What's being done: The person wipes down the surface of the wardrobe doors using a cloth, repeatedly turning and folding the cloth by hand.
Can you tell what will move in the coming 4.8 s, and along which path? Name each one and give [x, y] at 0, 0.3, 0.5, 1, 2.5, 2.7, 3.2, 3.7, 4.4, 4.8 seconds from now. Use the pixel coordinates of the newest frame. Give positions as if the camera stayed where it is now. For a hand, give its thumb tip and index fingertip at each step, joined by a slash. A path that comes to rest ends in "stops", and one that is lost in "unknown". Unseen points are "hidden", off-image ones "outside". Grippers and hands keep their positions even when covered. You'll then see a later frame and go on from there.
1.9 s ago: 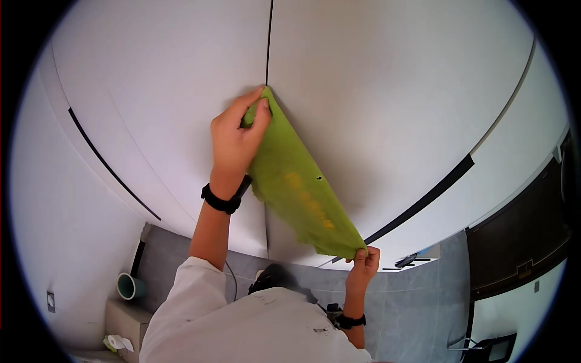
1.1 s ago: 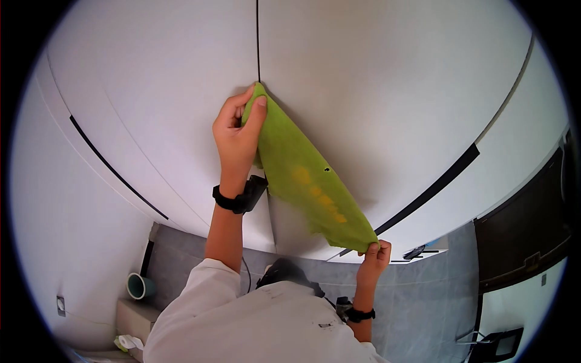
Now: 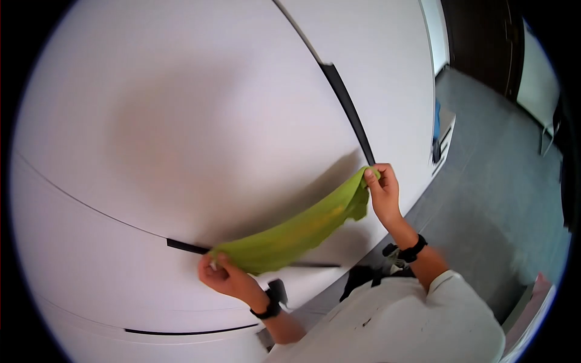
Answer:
green cloth with yellow lettering: [295, 231] [327, 158] [327, 163] [333, 181] [151, 283] [131, 289] [132, 289] [170, 246] [186, 167] [204, 142]
left hand: [218, 257]/[203, 258] [285, 247]/[271, 236] [314, 248]/[310, 237] [343, 242]/[342, 236] [126, 294]/[126, 291] [101, 291]/[98, 292] [110, 295]/[102, 294] [145, 236]/[123, 225] [138, 147]/[113, 123] [141, 86]/[130, 74]
right hand: [366, 172]/[368, 172] [330, 64]/[336, 63] [316, 63]/[323, 60] [288, 103]/[295, 96] [184, 245]/[181, 241] [163, 268]/[160, 264] [172, 272]/[170, 269] [249, 272]/[254, 266] [287, 222]/[295, 223] [322, 199]/[327, 198]

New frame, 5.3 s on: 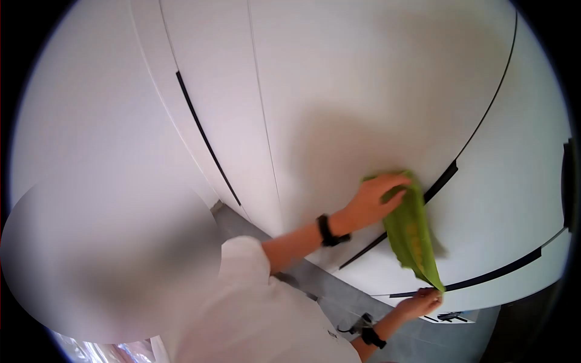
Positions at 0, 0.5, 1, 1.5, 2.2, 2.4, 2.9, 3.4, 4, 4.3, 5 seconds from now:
green cloth with yellow lettering: [409, 227] [407, 199] [221, 124] [210, 112] [236, 139] [256, 148] [311, 184] [279, 149] [275, 161] [287, 178] [380, 245]
left hand: [397, 190]/[401, 179] [321, 209]/[321, 208] [196, 103]/[189, 88] [195, 72]/[194, 65] [231, 111]/[225, 88] [256, 130]/[251, 105] [315, 171]/[324, 145] [268, 127]/[266, 104] [254, 126]/[252, 115] [253, 159]/[259, 141] [314, 260]/[318, 252]
right hand: [438, 287]/[436, 286] [468, 182]/[478, 181] [266, 168]/[273, 169] [245, 161]/[251, 166] [261, 187]/[263, 190] [273, 203]/[275, 203] [313, 234]/[311, 236] [303, 218]/[303, 220] [338, 225]/[337, 222] [353, 226]/[349, 224] [450, 214]/[459, 218]

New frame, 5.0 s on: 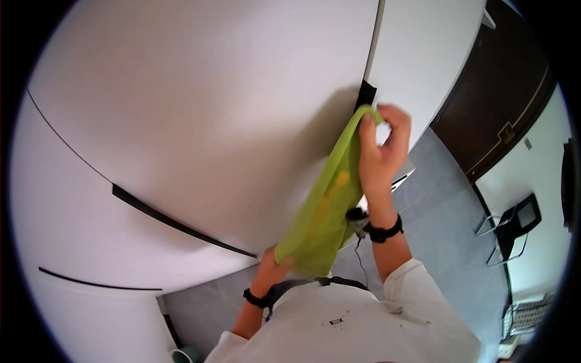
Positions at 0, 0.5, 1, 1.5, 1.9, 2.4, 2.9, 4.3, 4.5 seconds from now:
green cloth with yellow lettering: [329, 198] [329, 183] [297, 212] [322, 182] [348, 136] [217, 169] [222, 160] [89, 171] [102, 169]
left hand: [294, 259]/[288, 250] [303, 238]/[303, 229] [286, 252]/[285, 244] [281, 243]/[281, 243] [299, 210]/[301, 207] [128, 195]/[120, 193] [102, 154]/[96, 159] [36, 115]/[30, 122] [45, 104]/[38, 108]
right hand: [363, 119]/[374, 115] [359, 84]/[366, 79] [299, 182]/[298, 173] [351, 130]/[354, 123] [388, 66]/[391, 60] [326, 100]/[329, 96] [325, 134]/[331, 130] [214, 180]/[219, 158] [242, 214]/[241, 194]

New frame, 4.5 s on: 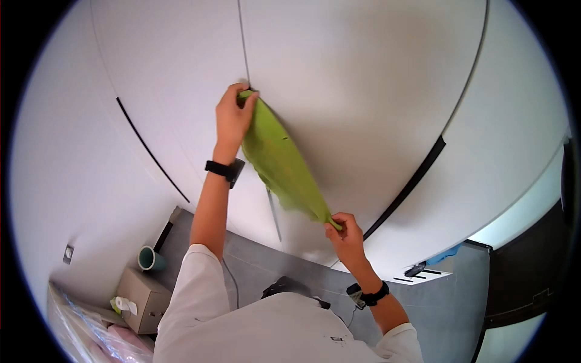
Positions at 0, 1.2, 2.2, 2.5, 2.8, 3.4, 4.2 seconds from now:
green cloth with yellow lettering: [282, 165] [272, 135] [190, 140] [203, 138] [156, 117] outside hidden
left hand: [256, 93]/[246, 87] [253, 90]/[246, 81] [193, 176]/[197, 176] [193, 168]/[196, 167] [141, 109]/[138, 103] unknown
right hand: [326, 227]/[332, 219] [321, 175]/[328, 171] [171, 104]/[166, 99] [184, 114]/[180, 106] [165, 118]/[159, 108] [416, 362]/outside unknown

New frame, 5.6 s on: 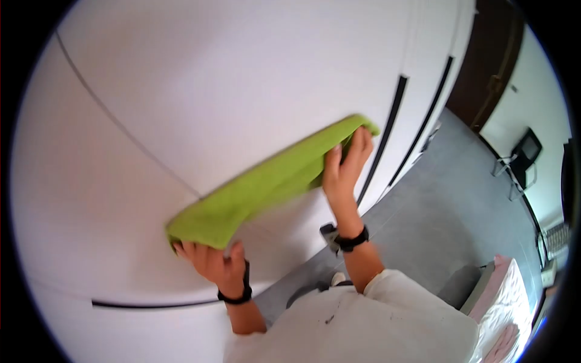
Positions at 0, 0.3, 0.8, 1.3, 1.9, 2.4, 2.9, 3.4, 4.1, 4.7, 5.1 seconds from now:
green cloth with yellow lettering: [268, 183] [330, 145] [191, 221] [122, 269] [110, 286] [98, 281] [111, 289] [125, 301] [126, 284] [234, 173] outside
left hand: [231, 234]/[215, 224] [314, 216]/[292, 194] [191, 247]/[154, 252] [146, 293]/[137, 297] [124, 289]/[107, 297] [100, 280]/[70, 280] [115, 280]/[89, 282] [130, 287]/[103, 293] [100, 247]/[48, 251] [213, 205]/[200, 181] outside
right hand: [336, 141]/[358, 123] [380, 107]/[400, 92] [235, 176]/[224, 144] [117, 258]/[84, 249] [95, 271]/[76, 269] [135, 285]/[122, 281] [146, 315]/[141, 307] [138, 309]/[132, 301] [191, 287]/[194, 280] [276, 137]/[280, 119] [143, 316]/[78, 306]

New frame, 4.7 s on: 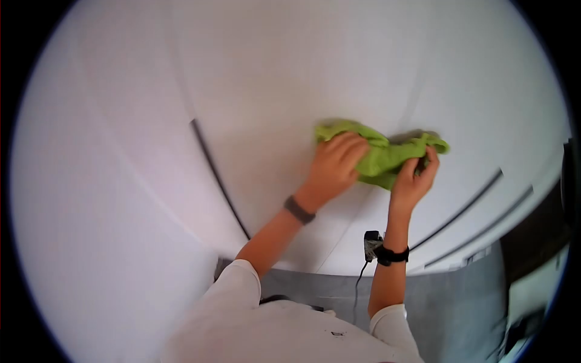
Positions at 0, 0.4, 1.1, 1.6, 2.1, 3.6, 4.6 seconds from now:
green cloth with yellow lettering: [379, 156] [394, 208] [344, 132] [215, 154] [168, 142] [200, 230] [285, 269]
left hand: [347, 165]/[360, 144] [359, 275]/[346, 251] [303, 207]/[299, 181] [193, 197]/[199, 177] [126, 156]/[122, 161] [158, 213]/[155, 195] [201, 263]/[212, 260]
right hand: [414, 155]/[423, 148] [420, 146]/[438, 114] [368, 88]/[378, 57] [220, 115]/[203, 66] [218, 104]/[206, 65] [301, 217]/[293, 206] [360, 260]/[363, 239]

